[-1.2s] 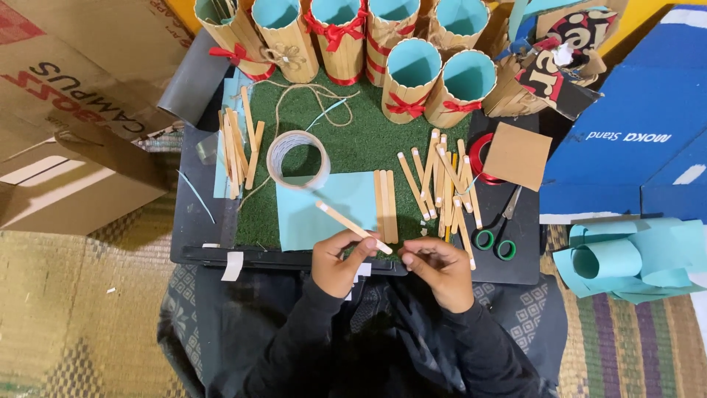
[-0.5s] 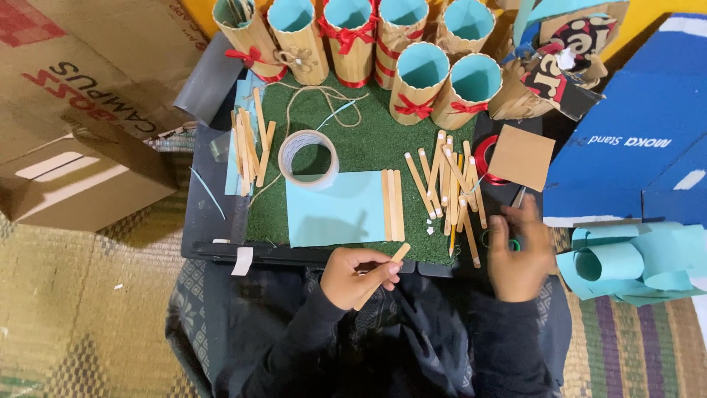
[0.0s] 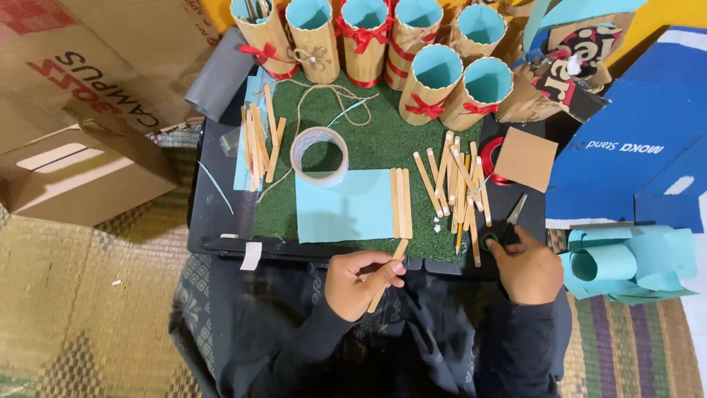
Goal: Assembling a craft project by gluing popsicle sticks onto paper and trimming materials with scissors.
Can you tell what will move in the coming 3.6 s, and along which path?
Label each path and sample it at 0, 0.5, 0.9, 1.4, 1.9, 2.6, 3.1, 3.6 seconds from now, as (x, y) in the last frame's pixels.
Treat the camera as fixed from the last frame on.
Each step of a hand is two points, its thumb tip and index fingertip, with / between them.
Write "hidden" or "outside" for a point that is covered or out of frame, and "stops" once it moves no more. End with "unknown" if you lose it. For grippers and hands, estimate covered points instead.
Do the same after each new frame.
wooden popsicle stick: (388, 275) (371, 283) (369, 290) (366, 301) (364, 302) stops
green and black handled scissors: (507, 228) (512, 265) (411, 296) (408, 301) (413, 302) (421, 308) (430, 303) (429, 312)
left hand: (400, 267)/(400, 266) (380, 275)/(385, 266) (377, 294)/(381, 286) (376, 305)/(376, 303) (369, 306)/(373, 305) (362, 299)/(366, 296) (360, 303)/(367, 303) (361, 304)/(365, 303)
right hand: (492, 247)/(519, 232) (502, 286)/(520, 245) (426, 325)/(432, 280) (422, 326)/(430, 281) (429, 321)/(433, 290) (439, 332)/(436, 289) (450, 328)/(445, 288) (453, 345)/(437, 299)

